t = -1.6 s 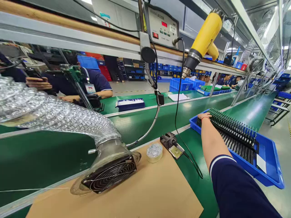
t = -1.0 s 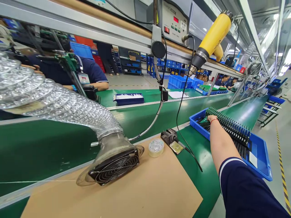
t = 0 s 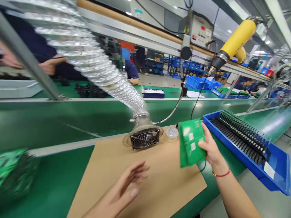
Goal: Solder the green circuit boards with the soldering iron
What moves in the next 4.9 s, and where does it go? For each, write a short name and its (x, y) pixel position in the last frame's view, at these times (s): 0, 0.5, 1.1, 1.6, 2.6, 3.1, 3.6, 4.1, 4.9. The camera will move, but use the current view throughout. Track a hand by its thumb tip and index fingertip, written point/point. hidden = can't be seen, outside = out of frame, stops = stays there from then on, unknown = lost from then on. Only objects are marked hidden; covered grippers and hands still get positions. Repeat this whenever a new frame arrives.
stack of green circuit boards: (192, 143) (152, 175) (151, 176) (151, 184) (149, 186) (149, 185) (152, 202) (151, 171) (150, 173)
right hand: (198, 142)/(200, 124) (156, 181)/(167, 148) (157, 187)/(164, 157) (155, 189)/(166, 158) (153, 194)/(156, 166) (153, 193)/(154, 170) (157, 180)/(149, 180) (153, 169)/(157, 156) (156, 166)/(161, 149)

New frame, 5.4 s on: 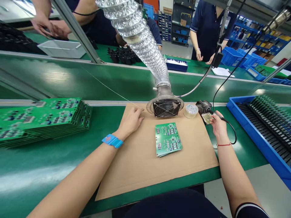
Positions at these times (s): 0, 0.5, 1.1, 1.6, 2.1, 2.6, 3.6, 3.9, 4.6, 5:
soldering iron: (217, 116) (213, 135) (183, 149) (183, 150) (185, 148) (198, 146) (210, 133) (205, 118) (198, 122) (196, 122)
thin silver solder wire: (111, 89) (111, 89) (111, 89) (111, 89) (111, 89) (111, 97) (105, 104) (107, 93) (120, 95) (120, 96)
left hand: (142, 117)/(145, 113) (144, 122)/(143, 116) (164, 143)/(156, 132) (163, 143)/(156, 131) (153, 135)/(147, 126) (146, 119)/(146, 122) (161, 146)/(163, 149) (154, 129)/(156, 131) (150, 126)/(152, 130) (153, 127)/(155, 130)
right hand: (213, 115)/(216, 112) (208, 134)/(209, 127) (176, 151)/(178, 137) (175, 152)/(177, 138) (178, 152)/(181, 138) (188, 144)/(186, 136) (200, 130)/(198, 124) (200, 118)/(196, 118) (193, 127)/(191, 127) (192, 127)/(191, 127)

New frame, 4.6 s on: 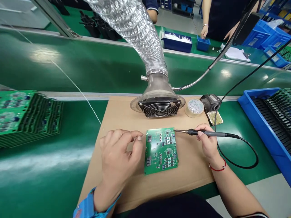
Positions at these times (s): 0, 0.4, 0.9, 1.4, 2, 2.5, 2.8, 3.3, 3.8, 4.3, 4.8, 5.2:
soldering iron: (206, 133) (205, 133) (205, 133) (205, 132) (207, 133) (205, 134) (208, 134) (209, 137) (210, 158) stops
thin silver solder wire: (80, 91) (78, 95) (74, 99) (74, 99) (76, 101) (81, 102) (78, 101) (90, 104) (89, 115) (100, 124) (102, 118) (103, 115)
left hand: (138, 136)/(142, 139) (143, 136)/(147, 138) (147, 137)/(151, 138) (148, 137)/(151, 138) (148, 138)/(153, 140) (154, 139)/(158, 139) (150, 139)/(155, 141) (153, 150)/(157, 156) (154, 152)/(157, 157) (160, 151)/(162, 155) (162, 152)/(164, 156) (163, 151)/(166, 151)
right hand: (197, 132)/(195, 130) (196, 132)/(194, 131) (197, 131)/(195, 131) (198, 131)/(195, 130) (199, 132)/(196, 131) (197, 132)/(195, 132) (202, 133)/(199, 132) (203, 136)/(201, 138) (204, 156)/(202, 156) (202, 156)/(200, 155) (203, 157)/(201, 156) (205, 156)/(203, 155)

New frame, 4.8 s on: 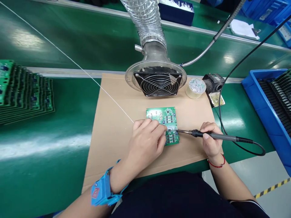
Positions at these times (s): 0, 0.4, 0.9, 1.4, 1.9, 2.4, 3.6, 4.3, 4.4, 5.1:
soldering iron: (211, 136) (211, 135) (209, 128) (203, 135) (197, 138) (197, 138) (197, 142) (191, 138) (197, 133) (200, 144)
thin silver solder wire: (89, 75) (89, 72) (61, 87) (47, 83) (73, 61) (80, 70) (79, 70) (66, 60) (64, 81) (56, 70)
left hand: (162, 129)/(164, 133) (164, 127)/(167, 128) (152, 109)/(154, 106) (138, 113)/(143, 111) (150, 117)/(158, 117) (158, 118)/(165, 119) (162, 120)/(168, 114) (170, 134)/(173, 136) (162, 126)/(164, 130) (145, 119)/(151, 121)
right hand: (203, 134)/(202, 133) (205, 133)/(203, 132) (201, 128)/(200, 123) (192, 132)/(194, 127) (186, 136)/(189, 133) (185, 136)/(188, 132) (187, 138)/(188, 135) (181, 136)/(180, 126) (187, 132)/(190, 122) (190, 142)/(188, 138)

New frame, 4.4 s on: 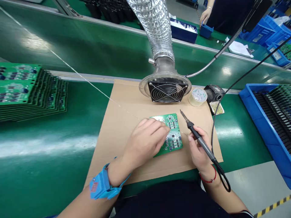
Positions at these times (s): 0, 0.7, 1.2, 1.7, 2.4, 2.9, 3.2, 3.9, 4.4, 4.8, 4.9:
green circuit board: hidden hidden hidden (165, 133) (162, 123) stops
soldering iron: (199, 138) (202, 149) (201, 149) (205, 145) (207, 146) (203, 149) (202, 149) (205, 153) (203, 152) (205, 154) (204, 154)
thin silver solder wire: (93, 87) (87, 77) (96, 81) (105, 99) (97, 91) (98, 84) (98, 86) (108, 82) (106, 84) (109, 83) (108, 84)
left hand: (168, 130)/(168, 134) (152, 122)/(157, 125) (159, 125)/(162, 129) (168, 142)/(169, 147) (159, 129)/(163, 131) (160, 124)/(163, 127) (164, 126)/(165, 129) (162, 128)/(165, 130) (165, 131)/(169, 133) (164, 132)/(172, 126) (164, 132)/(173, 126)
right hand: (190, 137)/(193, 128) (193, 147)/(191, 142) (191, 145)/(190, 141) (197, 143)/(197, 137) (199, 144)/(198, 139) (192, 147)/(191, 143) (191, 146)/(189, 142) (194, 149)/(192, 146) (192, 148)/(190, 146) (195, 151)/(193, 148) (194, 151)/(192, 148)

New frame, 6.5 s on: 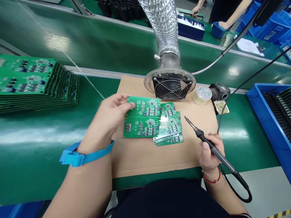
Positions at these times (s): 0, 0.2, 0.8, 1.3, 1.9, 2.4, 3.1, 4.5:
green circuit board: (142, 117) (118, 117) stops
soldering iron: (212, 147) (211, 147) (212, 147) (207, 143) (196, 141) (216, 123) (210, 129) (211, 130)
thin silver solder wire: (80, 70) (32, 73) (76, 61) (89, 59) (113, 60) (93, 68) (103, 86) (107, 83)
left hand: (128, 104)/(128, 102) (110, 101)/(107, 93) (163, 111)/(163, 107) (153, 112)/(154, 107) (175, 133)/(180, 135) (168, 124)/(173, 127) (157, 118)/(161, 119) (166, 122)/(170, 122)
right hand: (203, 143)/(202, 137) (201, 143)/(201, 138) (203, 143)/(204, 138) (197, 140)/(198, 132) (185, 138)/(186, 127) (208, 121)/(206, 113) (201, 127)/(200, 124) (201, 128)/(200, 125)

